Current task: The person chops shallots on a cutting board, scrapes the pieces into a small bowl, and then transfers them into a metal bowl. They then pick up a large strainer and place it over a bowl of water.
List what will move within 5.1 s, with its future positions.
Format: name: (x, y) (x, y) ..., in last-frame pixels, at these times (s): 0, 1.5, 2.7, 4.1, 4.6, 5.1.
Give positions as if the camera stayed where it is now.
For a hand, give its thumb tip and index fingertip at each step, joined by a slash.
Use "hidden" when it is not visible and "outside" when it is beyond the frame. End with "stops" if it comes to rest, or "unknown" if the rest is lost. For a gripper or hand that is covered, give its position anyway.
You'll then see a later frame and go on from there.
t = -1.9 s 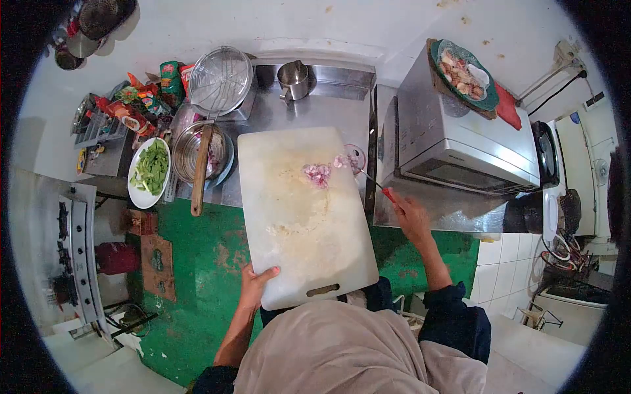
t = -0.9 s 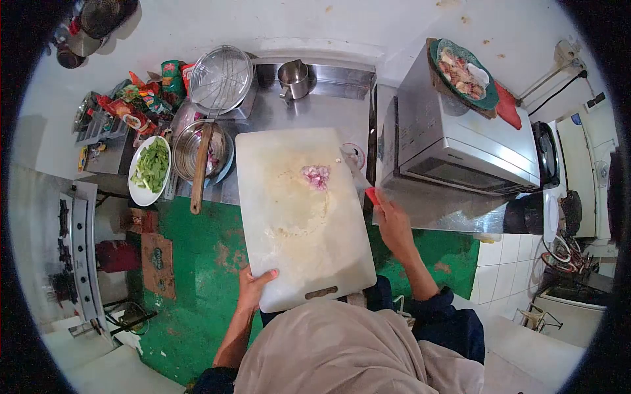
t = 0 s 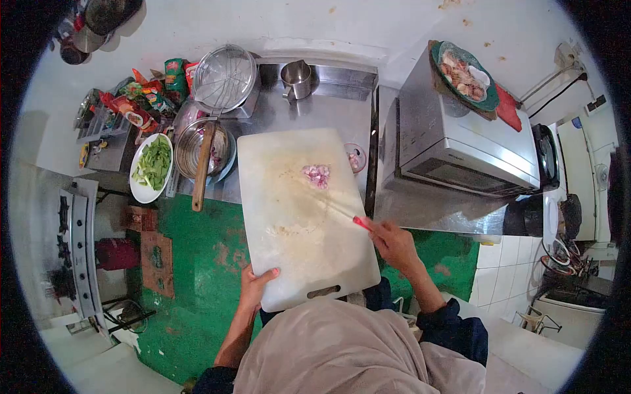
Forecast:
red-handled kitchen knife: (350, 216) (356, 217) (359, 215) (365, 189) (369, 184) (370, 181)
right hand: (373, 235)/(365, 218) (381, 235)/(372, 219) (382, 234)/(375, 218) (379, 209)/(378, 191) (380, 205)/(380, 188) (379, 201)/(380, 185)

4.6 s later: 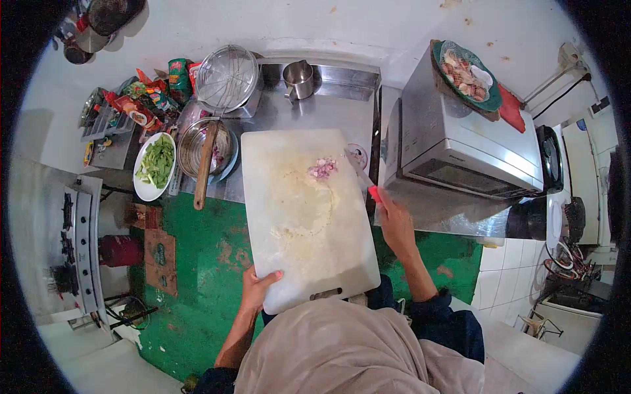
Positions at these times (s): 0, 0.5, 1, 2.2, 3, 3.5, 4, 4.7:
white plastic cutting board: (309, 221) (307, 222) (306, 223) (287, 228) (289, 212) (294, 211) (292, 209) (293, 197)
red-handled kitchen knife: (369, 185) (370, 182) (363, 182) (372, 133) (383, 186) (377, 197) (348, 204) (309, 207)
left hand: (280, 274)/(277, 262) (281, 276)/(276, 264) (280, 277)/(274, 264) (268, 280)/(265, 271) (260, 253)/(265, 246) (264, 235)/(274, 233) (271, 235)/(271, 229) (270, 217)/(270, 214)
right hand: (380, 206)/(380, 189) (379, 202)/(380, 186) (372, 200)/(373, 181) (362, 156)/(372, 155) (381, 201)/(376, 200) (378, 213)/(374, 210) (351, 226)/(357, 214) (328, 224)/(328, 207)

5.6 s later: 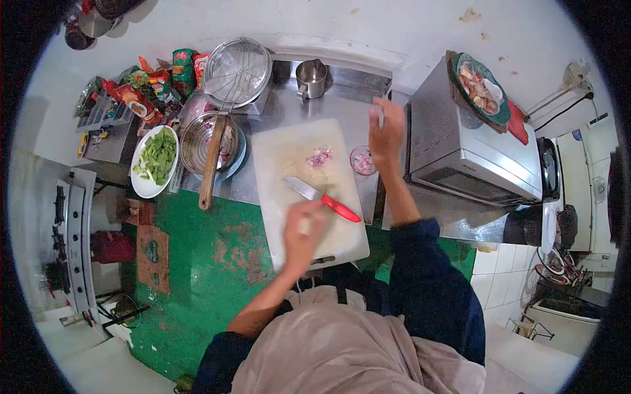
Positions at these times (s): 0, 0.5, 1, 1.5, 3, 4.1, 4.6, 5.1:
white plastic cutting board: (309, 193) (309, 193) (309, 193) (309, 193) (307, 215) (319, 227) stops
red-handled kitchen knife: (323, 199) (323, 199) (323, 199) (320, 199) (362, 211) (359, 201) (367, 196) (371, 209)
left hand: (322, 218)/(317, 206) (414, 260)/(415, 256) (394, 297)/(394, 294) (263, 235)/(255, 231) (276, 262)/(272, 249) (281, 273)/(276, 259) stops
right hand: (372, 112)/(377, 103) (386, 108)/(386, 103) (425, 81)/(420, 78) (332, 215)/(337, 201) (374, 232)/(375, 218) (368, 222)/(371, 204) (376, 220)/(377, 201) (383, 227)/(383, 208)

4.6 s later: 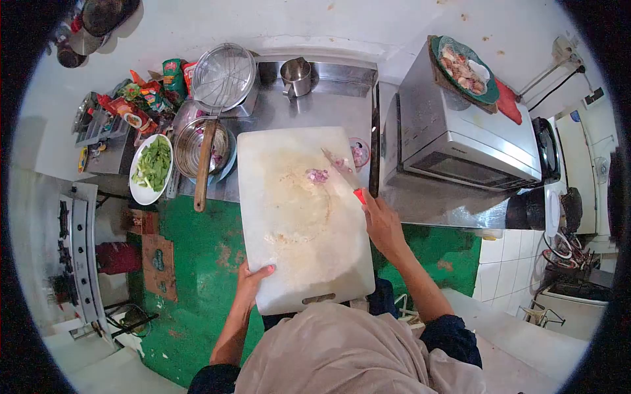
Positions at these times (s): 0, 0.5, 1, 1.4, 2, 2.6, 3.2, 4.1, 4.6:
red-handled kitchen knife: (354, 186) (359, 199) (367, 201) (372, 196) (381, 185) (364, 180) (366, 178) (376, 184) (370, 182)
right hand: (365, 210)/(365, 190) (373, 217)/(372, 198) (382, 220)/(379, 203) (388, 216)/(384, 199) (396, 205)/(393, 189) (372, 201)/(373, 184) (373, 198)/(375, 183) (384, 204)/(385, 187) (376, 202)/(377, 185)

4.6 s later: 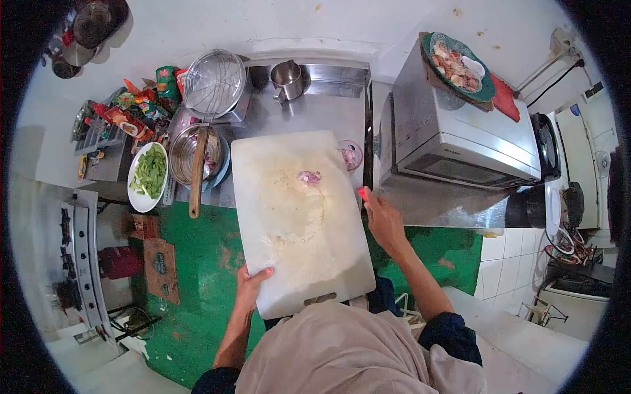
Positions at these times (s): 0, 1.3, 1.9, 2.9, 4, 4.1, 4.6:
red-handled kitchen knife: (358, 188) (334, 215) (338, 217) (341, 194) (346, 191) (346, 195) (353, 196)
right hand: (367, 206)/(368, 189) (355, 236)/(350, 218) (360, 236)/(353, 218) (351, 219)/(352, 199) (355, 215)/(358, 195) (357, 218)/(358, 198) (364, 217)/(364, 197)

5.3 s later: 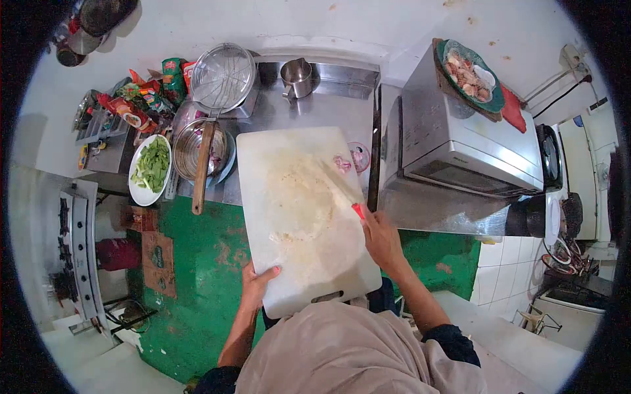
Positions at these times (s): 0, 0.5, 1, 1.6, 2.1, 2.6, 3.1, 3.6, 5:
white plastic cutting board: (307, 221) (308, 221) (310, 223) (315, 224) (314, 224) (311, 222) (311, 224) (307, 225) (214, 252)
red-handled kitchen knife: (352, 202) (360, 202) (371, 199) (380, 187) (365, 192) (354, 190) (373, 183) (369, 187) (304, 180)
left hand: (279, 269)/(274, 255) (279, 270)/(274, 256) (282, 271)/(277, 257) (287, 272)/(282, 258) (289, 273)/(283, 259) (285, 272)/(278, 257) (284, 274)/(278, 260) (281, 277)/(275, 262) (216, 318)/(206, 304)
right hand: (365, 225)/(363, 205) (373, 223)/(371, 204) (385, 218)/(383, 203) (390, 207)/(390, 191) (377, 211)/(376, 194) (367, 211)/(366, 193) (378, 202)/(380, 186) (372, 205)/(374, 188) (312, 196)/(317, 177)

